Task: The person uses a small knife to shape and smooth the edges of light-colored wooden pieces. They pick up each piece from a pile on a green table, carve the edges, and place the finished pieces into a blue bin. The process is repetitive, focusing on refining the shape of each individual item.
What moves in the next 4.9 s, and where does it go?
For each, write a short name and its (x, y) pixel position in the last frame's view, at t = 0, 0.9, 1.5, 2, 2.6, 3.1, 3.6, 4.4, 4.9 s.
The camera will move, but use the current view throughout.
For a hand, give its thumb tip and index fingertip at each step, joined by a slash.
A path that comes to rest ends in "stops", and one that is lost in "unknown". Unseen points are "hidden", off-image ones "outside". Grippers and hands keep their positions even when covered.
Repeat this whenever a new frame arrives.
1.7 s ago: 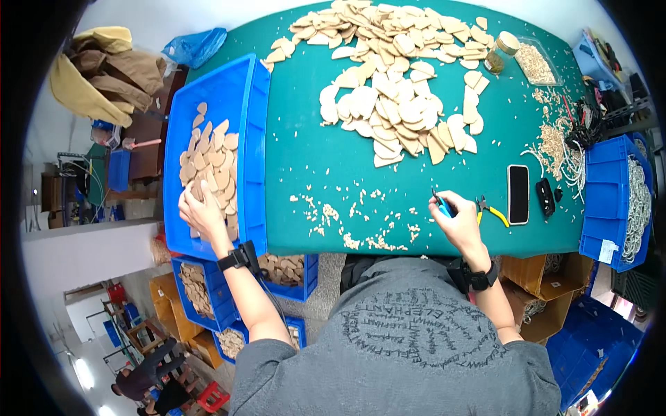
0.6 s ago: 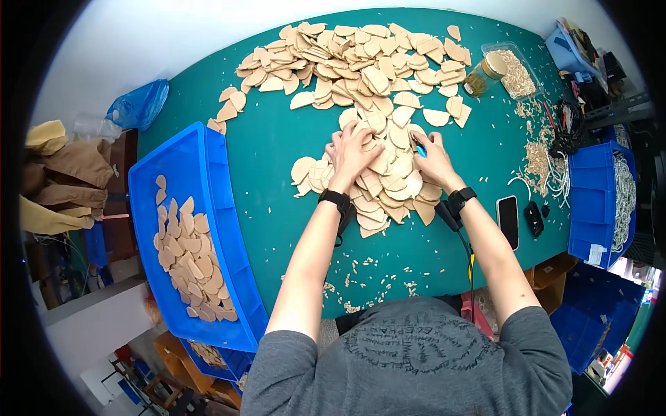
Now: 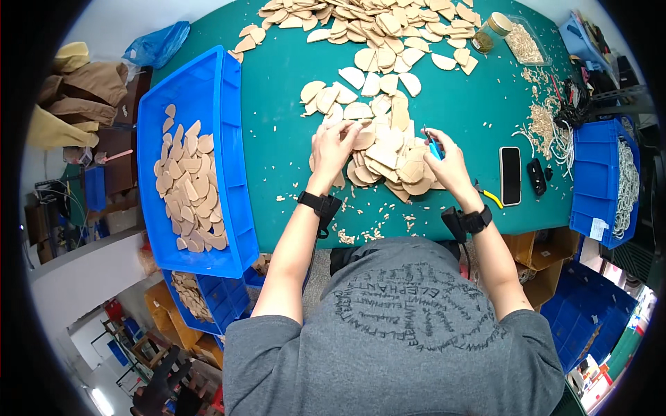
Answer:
blue-handled cutters: (433, 147) (410, 209) (409, 210) (414, 203) (424, 208) (398, 216) (397, 215) (398, 207) (417, 202)
heap of half-round wooden pieces: (389, 151) (385, 164) stops
half-round wooden piece: hidden (368, 210) (366, 215) (350, 218) hidden hidden hidden hidden hidden
half-round wooden piece: hidden (328, 182) (328, 182) (328, 182) (328, 182) (356, 204) (353, 217) (356, 213) hidden
left hand: (358, 132)/(352, 122) (378, 209)/(373, 190) (379, 216)/(374, 196) (357, 211)/(359, 199) (307, 161)/(286, 154) (357, 201)/(353, 187) (364, 217)/(361, 196) (370, 214)/(363, 193) (266, 166)/(237, 157)
right hand: (426, 150)/(426, 131) (401, 218)/(396, 199) (401, 218)/(395, 203) (404, 206)/(398, 202) (411, 210)/(407, 203) (391, 225)/(388, 213) (389, 223)/(386, 209) (393, 216)/(388, 206) (405, 207)/(401, 202)

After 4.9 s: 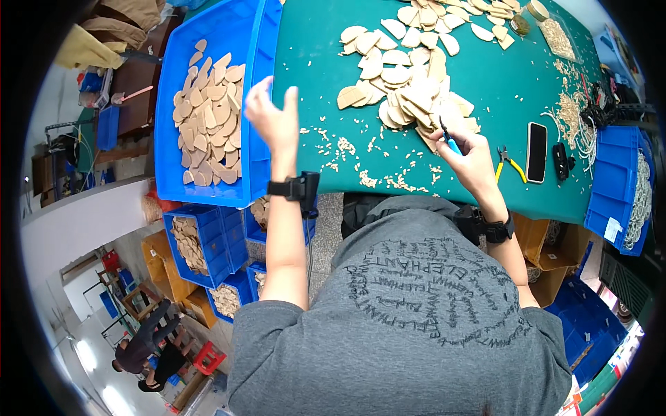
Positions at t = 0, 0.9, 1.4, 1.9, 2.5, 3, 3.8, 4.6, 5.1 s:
blue-handled cutters: (451, 141) (424, 145) (428, 146) (428, 146) (451, 143) (450, 146) (432, 146) stops
half-round wooden piece: (350, 96) (386, 136) (392, 141) (392, 142) hidden hidden hidden hidden hidden
half-round wooden piece: hidden (369, 118) (369, 118) (369, 118) (369, 118) (363, 115) (393, 135) (394, 142) (387, 146)
left hand: (297, 91)/(268, 78) (394, 130)/(396, 128) (405, 140)/(405, 128) (409, 144)/(406, 131) (249, 99)/(271, 120) (370, 125)/(366, 108) (396, 131)/(394, 112) (407, 145)/(404, 122) (402, 146)/(400, 123)
right hand: (438, 143)/(434, 140) (416, 153)/(414, 138) (419, 153)/(416, 135) (422, 155)/(416, 143) (442, 144)/(437, 138) (440, 151)/(436, 143) (422, 154)/(418, 144) (426, 153)/(420, 136) (423, 154)/(417, 143)

